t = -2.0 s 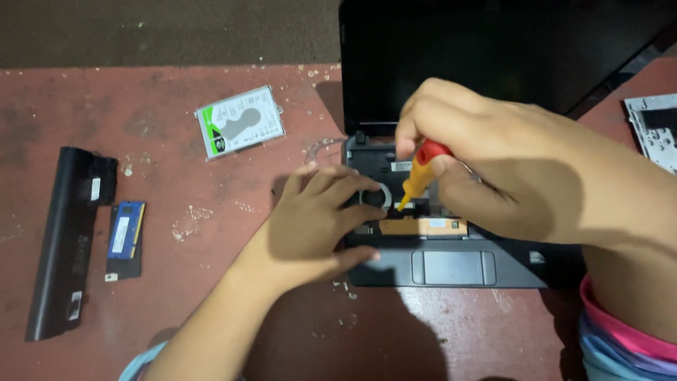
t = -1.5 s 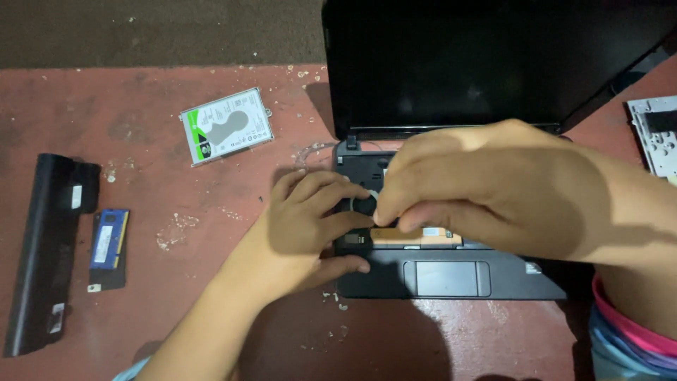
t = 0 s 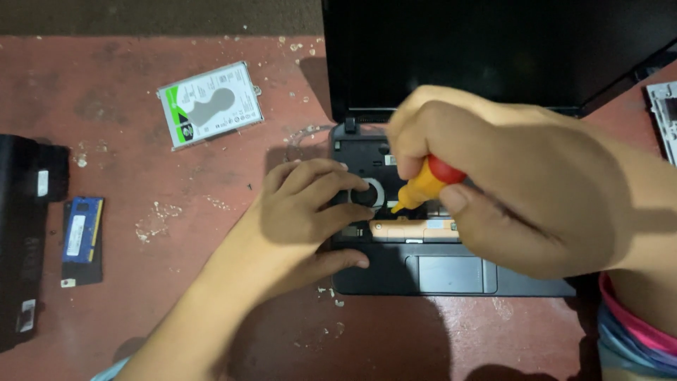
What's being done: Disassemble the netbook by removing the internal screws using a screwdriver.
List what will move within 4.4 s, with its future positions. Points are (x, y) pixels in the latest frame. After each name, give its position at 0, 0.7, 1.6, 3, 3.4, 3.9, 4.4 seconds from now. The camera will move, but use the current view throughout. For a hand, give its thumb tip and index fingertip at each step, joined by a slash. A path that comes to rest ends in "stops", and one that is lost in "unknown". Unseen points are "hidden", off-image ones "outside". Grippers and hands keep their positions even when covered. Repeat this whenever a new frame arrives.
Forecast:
yellow screwdriver with red cap: (421, 187) (421, 199) (419, 183) (413, 186) (419, 167) (406, 203) (419, 166)
left hand: (367, 262)/(365, 214) (367, 260)/(367, 210) (367, 254)/(363, 208) (365, 253)/(362, 205) (362, 253)/(363, 207) stops
right hand: (442, 181)/(414, 177) (408, 201)/(404, 219) (421, 230)/(401, 221) (404, 184)/(386, 163) (457, 147)/(370, 136) (400, 231)/(371, 201) (397, 176)/(405, 173)

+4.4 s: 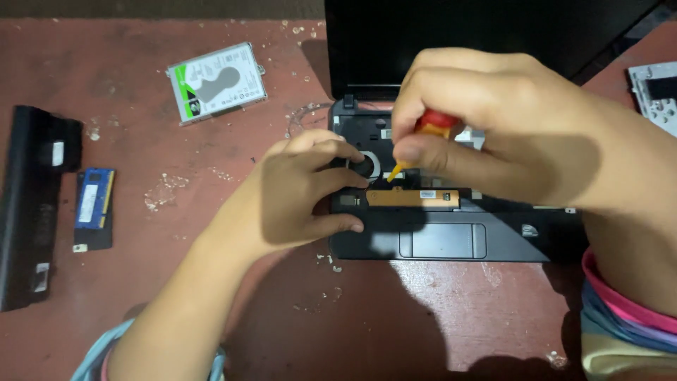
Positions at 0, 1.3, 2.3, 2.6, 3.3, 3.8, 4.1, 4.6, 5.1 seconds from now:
yellow screwdriver with red cap: (421, 135) (428, 131) (426, 147) (420, 147) (431, 142) (430, 158) (431, 158) (432, 152) (421, 151)
left hand: (362, 228)/(364, 186) (353, 218)/(349, 179) stops
right hand: (401, 143)/(408, 144) (453, 103)/(397, 105) (427, 126)/(396, 121) (406, 129)/(398, 127) (434, 122)/(396, 104) (452, 127)/(388, 102) (435, 137)/(399, 119) (452, 114)/(397, 94) (413, 126)/(402, 104)

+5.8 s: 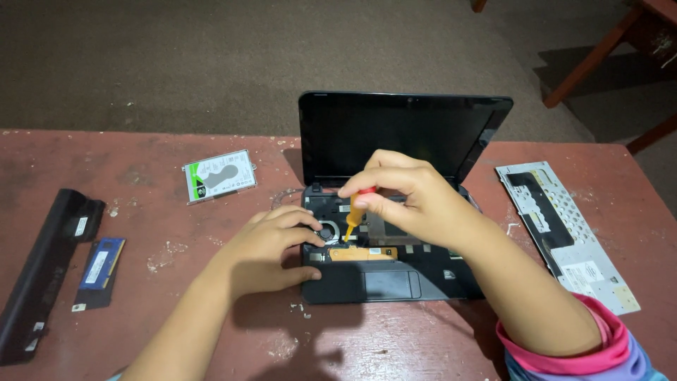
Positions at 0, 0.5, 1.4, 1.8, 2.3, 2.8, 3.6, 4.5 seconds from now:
left hand: (316, 279)/(316, 249) (317, 277)/(318, 249) (318, 279)/(322, 251) (318, 276)/(323, 248) (318, 277)/(322, 248) (320, 275)/(323, 247) (305, 312)/(323, 247) (308, 316)/(321, 247)

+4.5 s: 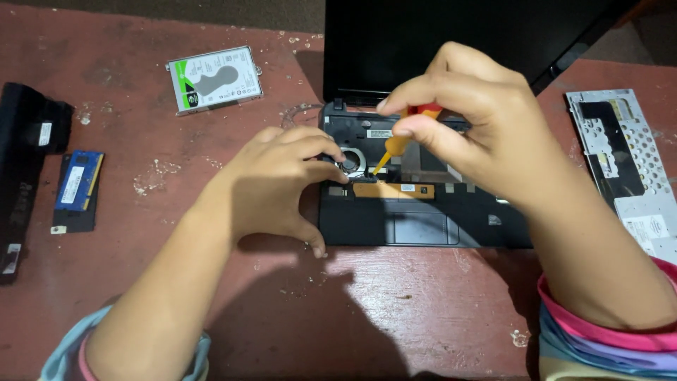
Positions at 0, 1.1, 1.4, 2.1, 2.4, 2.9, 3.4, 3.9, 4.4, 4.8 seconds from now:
yellow screwdriver with red cap: (396, 144) (395, 143) (396, 145) (387, 130) (418, 124) (527, 107) (569, 161) (540, 198) (533, 205) (530, 219)
left hand: (320, 257)/(338, 181) (320, 256)/(338, 178) (321, 256)/(339, 178) (317, 252)/(339, 175) (232, 140)/(230, 118) (258, 166)/(261, 170) (351, 182)/(350, 177) (359, 200)/(324, 195) (356, 195)/(323, 197) (353, 187)/(326, 195)
right hand: (396, 120)/(384, 108) (394, 144)/(385, 120) (391, 137)/(384, 113) (358, 142)/(380, 118) (418, 112)/(429, 91) (536, 99)/(561, 64) (658, 187)/(668, 148) (666, 232)/(604, 177) (645, 254)/(638, 204) (606, 256)/(567, 209)

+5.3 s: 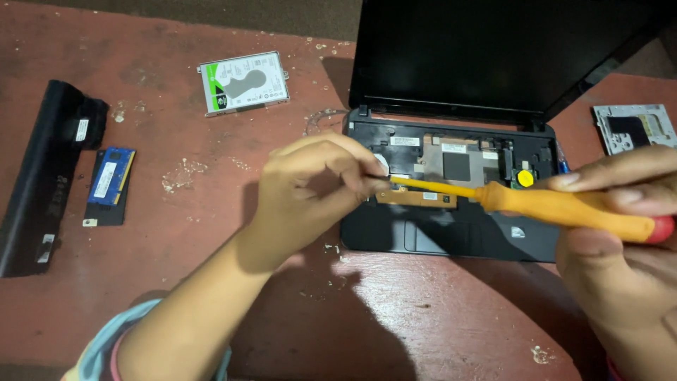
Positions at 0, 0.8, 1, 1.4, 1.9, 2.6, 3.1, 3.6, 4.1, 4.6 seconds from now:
yellow screwdriver with red cap: (529, 203) (557, 161) (549, 164) (536, 168) (518, 168) (525, 159) (522, 170) stops
tiny black screw: (379, 177) (468, 191) (467, 191) hidden hidden hidden hidden hidden hidden hidden
left hand: (385, 181)/(362, 198) (402, 257)/(401, 189) (402, 259)/(404, 186) (402, 258)/(402, 186) (393, 263)/(398, 185) (388, 262)/(395, 189) (383, 257)/(396, 157) (379, 218)/(369, 126) (380, 216)/(365, 133) (374, 212)/(365, 135)
right hand: (588, 239)/(621, 195) (585, 142)/(600, 123) (568, 148)/(583, 127) (549, 157)/(562, 143) (524, 175)/(507, 148) (544, 144)/(516, 125) (520, 154)/(533, 162) (542, 152)/(519, 130) (526, 164)/(535, 152) (531, 167)/(516, 139)

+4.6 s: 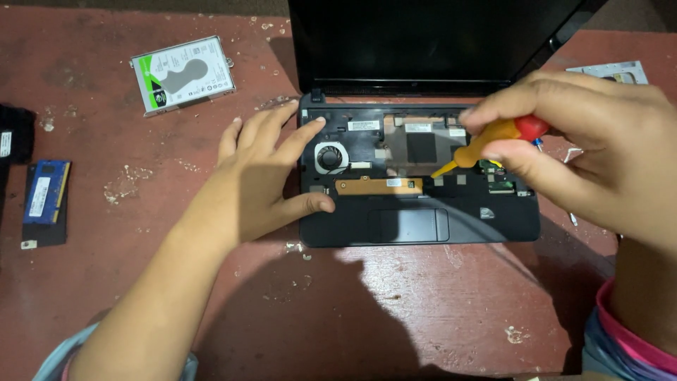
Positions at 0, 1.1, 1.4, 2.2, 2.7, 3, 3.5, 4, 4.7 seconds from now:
right hand: (486, 146)/(469, 116) (456, 137)/(473, 136) (497, 128)/(470, 114) (454, 140)/(472, 119) (482, 135)/(462, 114) (450, 150)/(472, 126) (507, 132)/(460, 114) (449, 150)/(463, 133) (480, 136)/(461, 102)

